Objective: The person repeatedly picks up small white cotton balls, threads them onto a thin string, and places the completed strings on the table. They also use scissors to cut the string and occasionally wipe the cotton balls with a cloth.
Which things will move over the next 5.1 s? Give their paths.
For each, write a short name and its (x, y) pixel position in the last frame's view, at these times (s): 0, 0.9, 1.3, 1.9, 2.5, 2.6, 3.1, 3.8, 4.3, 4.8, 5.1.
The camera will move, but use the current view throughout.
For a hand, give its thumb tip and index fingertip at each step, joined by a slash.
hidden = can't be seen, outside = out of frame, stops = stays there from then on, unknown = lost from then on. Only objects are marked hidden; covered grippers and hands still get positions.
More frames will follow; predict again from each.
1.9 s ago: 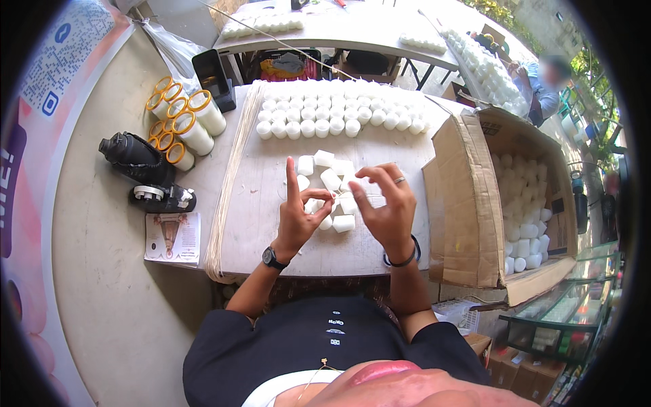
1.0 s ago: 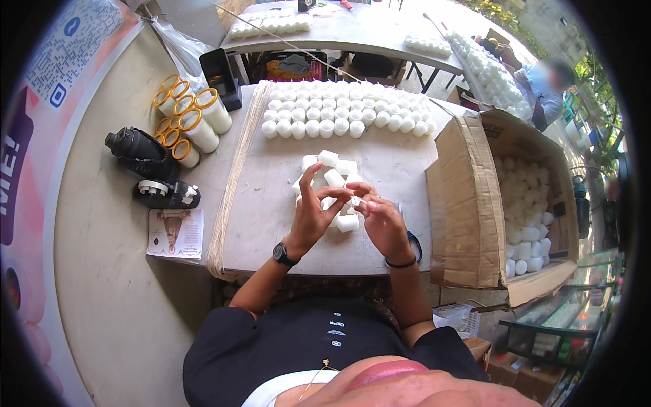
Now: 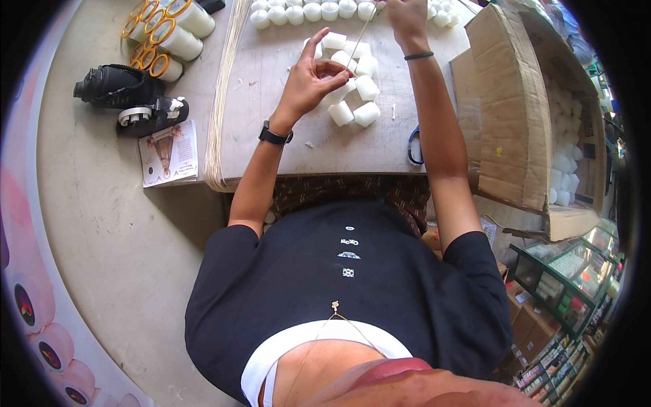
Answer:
thin white wick string: (361, 37) (402, 71) (381, 45) (287, 77) (279, 69) (281, 67) (280, 70) (286, 74) (276, 71) (281, 71) (281, 71)
white wiping cloth: hidden hidden hidden hidden (561, 112) (561, 117) (534, 118) (544, 99) (546, 94) (563, 51) (576, 91)
left hand: (349, 77)/(323, 33) (369, 84)/(372, 52) (384, 50)/(391, 53) (282, 54)/(285, 53) (260, 63)/(261, 63) (264, 61)/(265, 61) (268, 65)/(268, 63) (269, 69)/(269, 69) (276, 66)/(252, 55) (562, 76)/(561, 43) (590, 102)/(585, 64)
right hand: (387, 3)/outside (429, 30)/(435, 5) (419, 56)/(420, 38) (597, 205)/(595, 189) (578, 103)/(572, 100) (590, 102)/(583, 98) (544, 131)/(551, 135) (546, 107)/(561, 109) (552, 90)/(552, 92) (573, 55)/(551, 39) (587, 82)/(560, 60)

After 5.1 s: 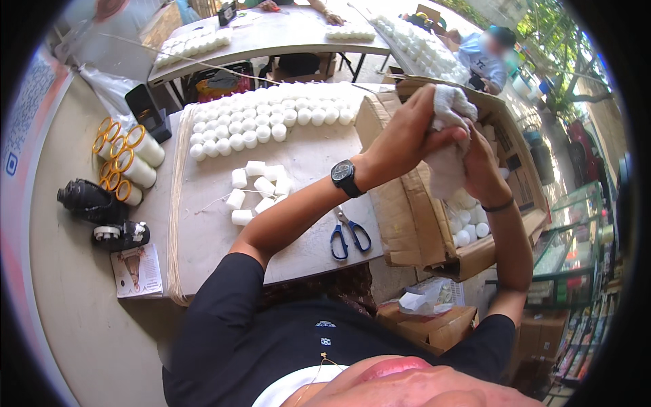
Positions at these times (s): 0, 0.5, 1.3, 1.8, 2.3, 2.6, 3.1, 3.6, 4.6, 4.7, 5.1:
white wiping cloth: (449, 132) (448, 126) (432, 127) (448, 103) (444, 101) (441, 115) (461, 116) (451, 115) (448, 173) (448, 173) (431, 146)
small white candle: hidden hidden hidden hidden hidden hidden hidden (430, 88) (313, 158) (315, 160) (320, 164)
left hand: (461, 135)/(449, 100) (462, 107)/(428, 111) (420, 80)/(422, 102) (429, 66)/(420, 90) (426, 89)/(407, 113) (431, 92)/(437, 84) (456, 113)/(449, 87) (441, 106)/(427, 72) (310, 169)/(309, 152) (310, 171)/(310, 154) (316, 154)/(310, 139)
right hand: (460, 113)/(431, 111) (459, 122)/(433, 115) (433, 124)/(416, 124) (432, 110)/(443, 104) (451, 105)/(459, 85) (458, 110)/(460, 84) (442, 127)/(460, 93) (452, 121)/(452, 97) (446, 151)/(469, 152) (439, 149)/(457, 150) (434, 155)/(437, 157)

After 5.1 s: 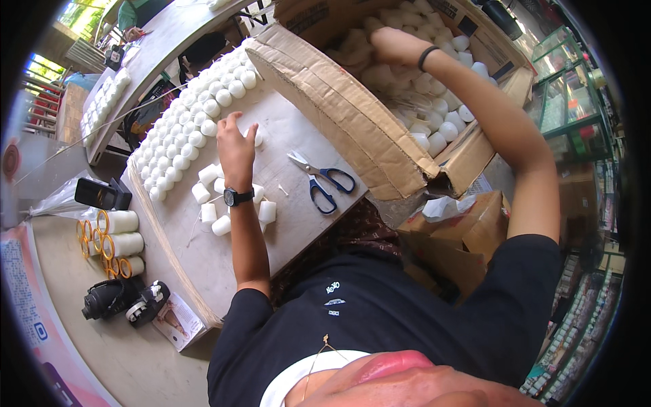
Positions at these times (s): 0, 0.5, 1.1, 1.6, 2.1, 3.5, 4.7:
white wiping cloth: (364, 51) (373, 61) (391, 62) (375, 34) (382, 44) (398, 49) (448, 69)
left hand: (253, 126)/(239, 116) (247, 114)/(233, 109) (244, 124)/(231, 117) (253, 125)/(238, 117) (255, 126)/(235, 115) (263, 126)/(244, 113) (239, 123)/(220, 110)
right hand: (373, 57)/(379, 57) (382, 67)/(386, 61) (386, 47)/(400, 51) outside (375, 8)/(365, 3) outside (475, 69)/(481, 62)

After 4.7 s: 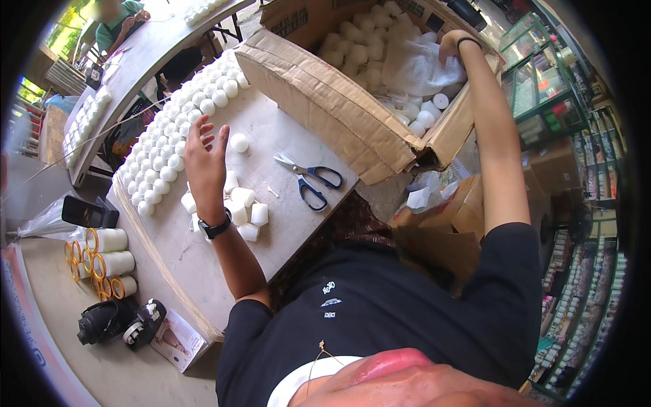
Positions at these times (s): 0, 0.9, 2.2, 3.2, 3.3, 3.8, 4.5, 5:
white wiping cloth: (419, 65) (363, 17) outside (324, 9) (321, 9) (335, 13) (365, 2) (355, 16)
small white candle: hidden hidden hidden hidden hidden outside outside (325, 13)
left hand: (228, 126)/(208, 116) (224, 121)/(205, 110) (318, 8)/(312, 4) (314, 18)/(309, 4) (311, 15)/(304, 6) outside (313, 14)/outside (320, 26)/outside
right hand: (445, 63)/(450, 56) (363, 18)/(375, 7) (321, 1)/(336, 3) (321, 3)/(326, 7) (321, 8)/(330, 1) outside outside (344, 14)/outside

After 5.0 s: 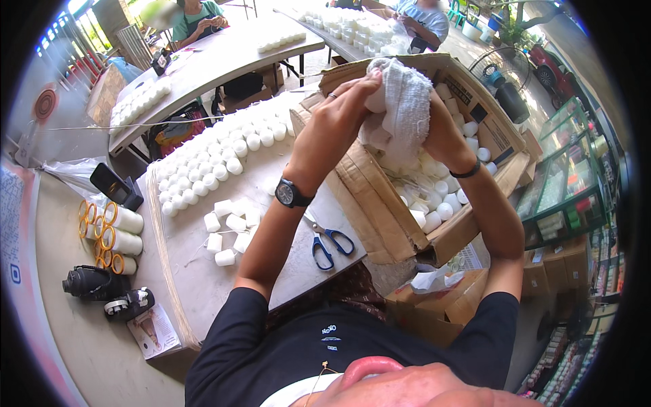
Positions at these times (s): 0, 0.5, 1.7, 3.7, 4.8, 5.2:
white wiping cloth: (401, 107) (399, 107) (409, 131) (378, 98) (383, 85) (385, 84)
small white candle: (375, 98) (379, 102) (260, 183) hidden (255, 187) (255, 187)
left hand: (369, 108)/(379, 78) (363, 118)/(387, 78) (262, 190)/(262, 175) (321, 124)/(314, 97) (399, 104)/(423, 72) (413, 104)/(427, 73)
right hand: (391, 103)/(381, 83) (403, 89)/(385, 83) (410, 114)/(403, 82) (385, 63)/(380, 68) (421, 59)/(396, 64) (432, 58)/(401, 58)

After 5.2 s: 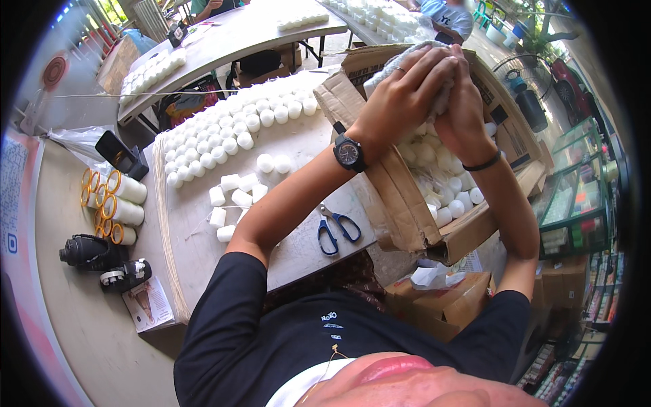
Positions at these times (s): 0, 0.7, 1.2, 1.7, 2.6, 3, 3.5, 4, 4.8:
white wiping cloth: (412, 69) (416, 110) (418, 100) (413, 98) (414, 97) (412, 93) (394, 82) (429, 71) (419, 94)
small white candle: hidden hidden hidden hidden (388, 77) (390, 79) (391, 87) (434, 93) (361, 87)
left hand: (439, 94)/(457, 64) (416, 76)/(430, 65) (406, 73)/(401, 67) (419, 108)/(412, 67) (401, 95)/(384, 61) (401, 97)/(387, 65) (384, 73)/(389, 78) (409, 52)/(447, 97) (358, 110)/(363, 60)
right hand: (462, 50)/(431, 46) (425, 65)/(404, 65) (428, 60)/(397, 65) (419, 70)/(401, 69) (442, 49)/(411, 59) (431, 41)/(410, 42) (396, 71)/(392, 70) (458, 38)/(443, 67) (430, 52)/(426, 63)

